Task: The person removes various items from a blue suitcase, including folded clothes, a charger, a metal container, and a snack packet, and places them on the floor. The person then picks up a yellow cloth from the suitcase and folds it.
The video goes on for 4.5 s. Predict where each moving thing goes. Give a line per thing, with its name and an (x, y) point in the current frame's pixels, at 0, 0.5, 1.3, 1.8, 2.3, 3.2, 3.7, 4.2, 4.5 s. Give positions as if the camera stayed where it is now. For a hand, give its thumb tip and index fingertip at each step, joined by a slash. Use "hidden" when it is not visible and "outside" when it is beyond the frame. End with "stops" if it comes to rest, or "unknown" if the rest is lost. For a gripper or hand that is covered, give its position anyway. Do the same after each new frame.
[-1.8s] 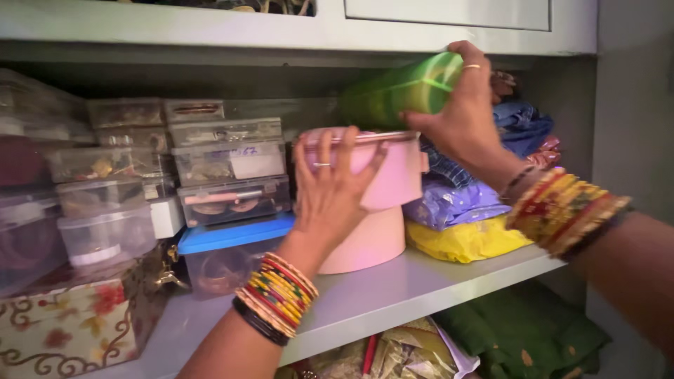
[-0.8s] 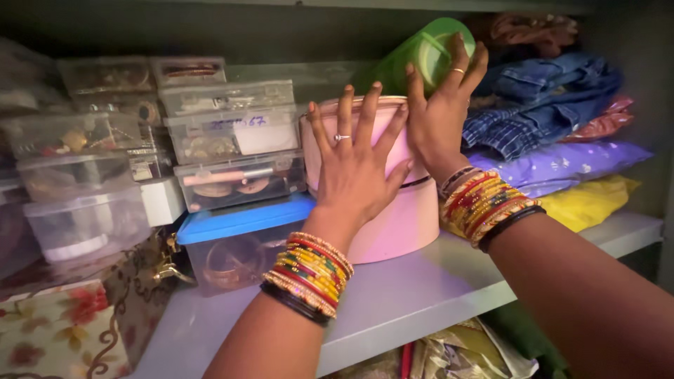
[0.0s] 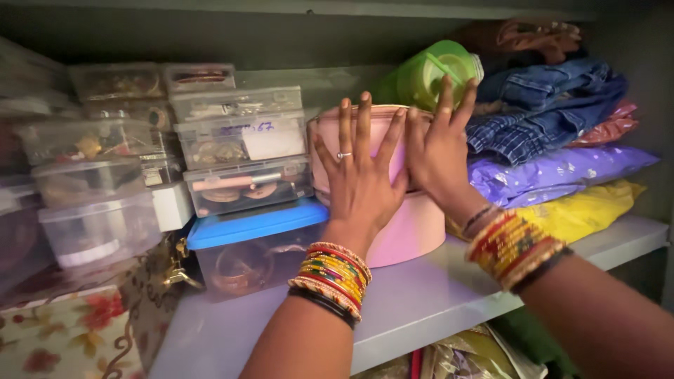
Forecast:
green plastic cylindrical container: (430, 78) (429, 55) stops
pink round zippered case: (366, 151) (378, 128) (373, 120) (373, 135) (376, 133) (383, 117) (384, 120) (372, 132) (368, 131)
left hand: (408, 167)/(404, 111) (399, 163)/(409, 110) (380, 215)/(405, 120) (428, 170)/(405, 168) (429, 172)/(413, 158) (388, 205)/(408, 117) (400, 145)/(352, 74) (388, 146)/(337, 96) (394, 152)/(345, 91)
right hand: (414, 115)/(449, 77) (396, 154)/(424, 110) (383, 194)/(419, 126) (387, 197)/(398, 136) (386, 194)/(389, 138) (396, 205)/(414, 115) (413, 156)/(448, 120) (404, 148)/(421, 133) (410, 144)/(423, 124)

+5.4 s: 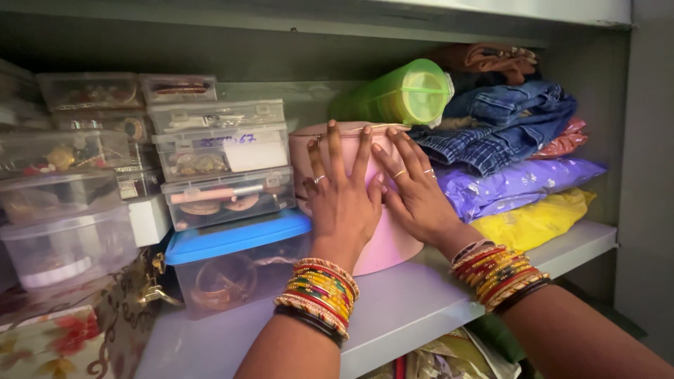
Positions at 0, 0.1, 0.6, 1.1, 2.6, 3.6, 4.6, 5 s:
pink round zippered case: (351, 168) (351, 167) (354, 170) (347, 169) (350, 162) (395, 81) hidden hidden
left hand: (382, 179)/(368, 129) (380, 180)/(369, 131) (385, 183)/(376, 136) (376, 181)/(373, 135) (387, 197)/(381, 150) (546, 217)/(545, 210) outside outside
right hand: (385, 191)/(376, 146) (386, 191)/(376, 147) (386, 188)/(380, 147) (379, 187)/(373, 150) (388, 200)/(379, 174) (565, 240)/(561, 216) outside outside

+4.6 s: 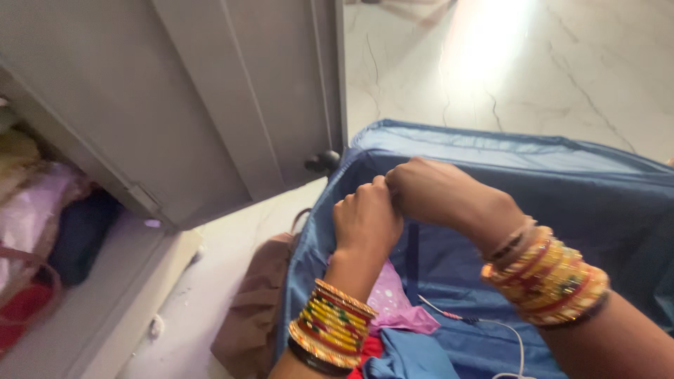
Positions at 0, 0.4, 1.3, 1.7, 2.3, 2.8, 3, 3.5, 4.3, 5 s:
folded light blue cloth: (411, 356) (411, 356) (411, 356) outside (426, 371) (468, 306) (476, 258) (460, 247) (513, 255) (542, 247)
left hand: (387, 200)/(381, 195) (382, 258)/(377, 254) (443, 297)/(442, 292) (422, 278)/(417, 275) (418, 275)/(412, 272) (425, 252)/(412, 260) (415, 218)/(413, 232) (407, 230)/(441, 230) (464, 250)/(472, 228) (466, 247)/(481, 255)
right hand: (397, 202)/(400, 202) (392, 254)/(393, 254) (465, 360)/(472, 340) outside/(397, 330) outside/(399, 323) (479, 299)/(447, 284) (478, 256)/(450, 233) (479, 261)/(439, 223) (531, 258)/(512, 226) (555, 234)/(533, 217)

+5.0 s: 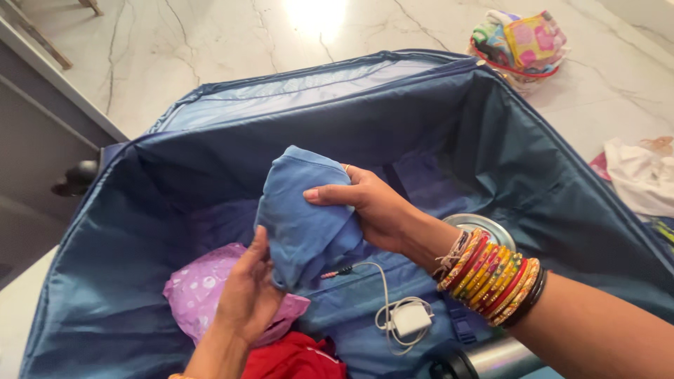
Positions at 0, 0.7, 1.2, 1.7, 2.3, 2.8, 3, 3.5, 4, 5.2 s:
folded light blue cloth: (305, 216) (396, 209) outside (565, 172) outside outside outside outside stops
folded red cloth: (295, 359) (295, 359) hidden hidden hidden hidden hidden hidden hidden (279, 355)
left hand: (259, 233)/(288, 230) (369, 196)/(375, 180) (571, 173)/(546, 154) (500, 201)/(491, 187) outside/(649, 168) outside outside outside (638, 224)/(644, 201) outside/(301, 363)
right hand: (312, 195)/(301, 177) (436, 175)/(408, 193) (632, 161)/(571, 155) (562, 169)/(519, 160) outside outside outside outside (660, 213)/(638, 190) outside/(297, 357)

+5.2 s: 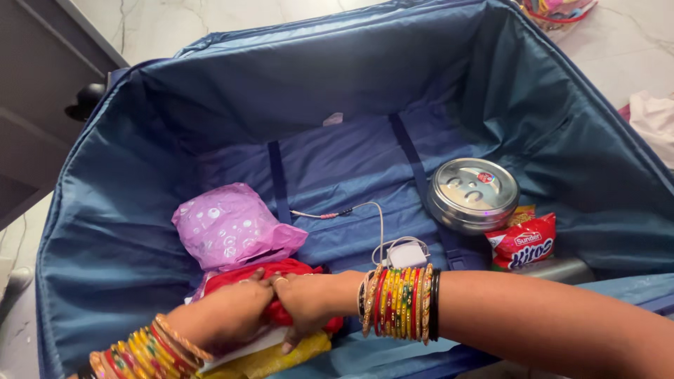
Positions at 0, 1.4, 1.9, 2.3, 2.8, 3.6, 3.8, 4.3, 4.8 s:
folded red cloth: (269, 290) (361, 182) (470, 182) outside outside outside outside outside outside
left hand: (270, 327)/(279, 287) (345, 102)/(334, 104) (479, 104)/(416, 62) (593, 97)/(532, 83) outside outside outside outside (432, 207)/(440, 188)
right hand: (288, 354)/(277, 283) (390, 185)/(373, 167) (431, 136)/(418, 123) (585, 83)/(558, 61) outside outside outside outside (498, 173)/(493, 184)

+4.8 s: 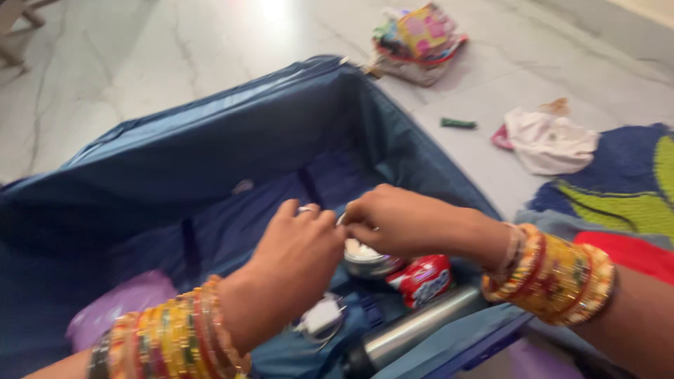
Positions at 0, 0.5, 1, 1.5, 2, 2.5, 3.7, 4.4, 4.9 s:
pink and white checkered cloth: hidden outside outside (128, 318) (259, 219) (391, 200) (431, 47) (409, 40) (413, 33)
red-trimmed pouch of colorful cloths: (417, 44) (417, 44) (417, 44) (417, 44) (417, 44) (417, 44) (417, 44) (417, 44) (434, 37)
left hand: (315, 270)/(322, 249) outside outside (124, 305)/(131, 304) (270, 238)/(245, 193) (372, 182)/(367, 135) (422, 71)/(427, 60) (406, 58)/(390, 53) (409, 51)/(397, 46)
right hand: (359, 231)/(363, 238) outside/(217, 367) outside/(239, 354) (167, 316)/(171, 311) (279, 196)/(261, 191) (399, 177)/(373, 168) (452, 40)/(450, 43) (431, 87)/(435, 71) (430, 97)/(433, 76)

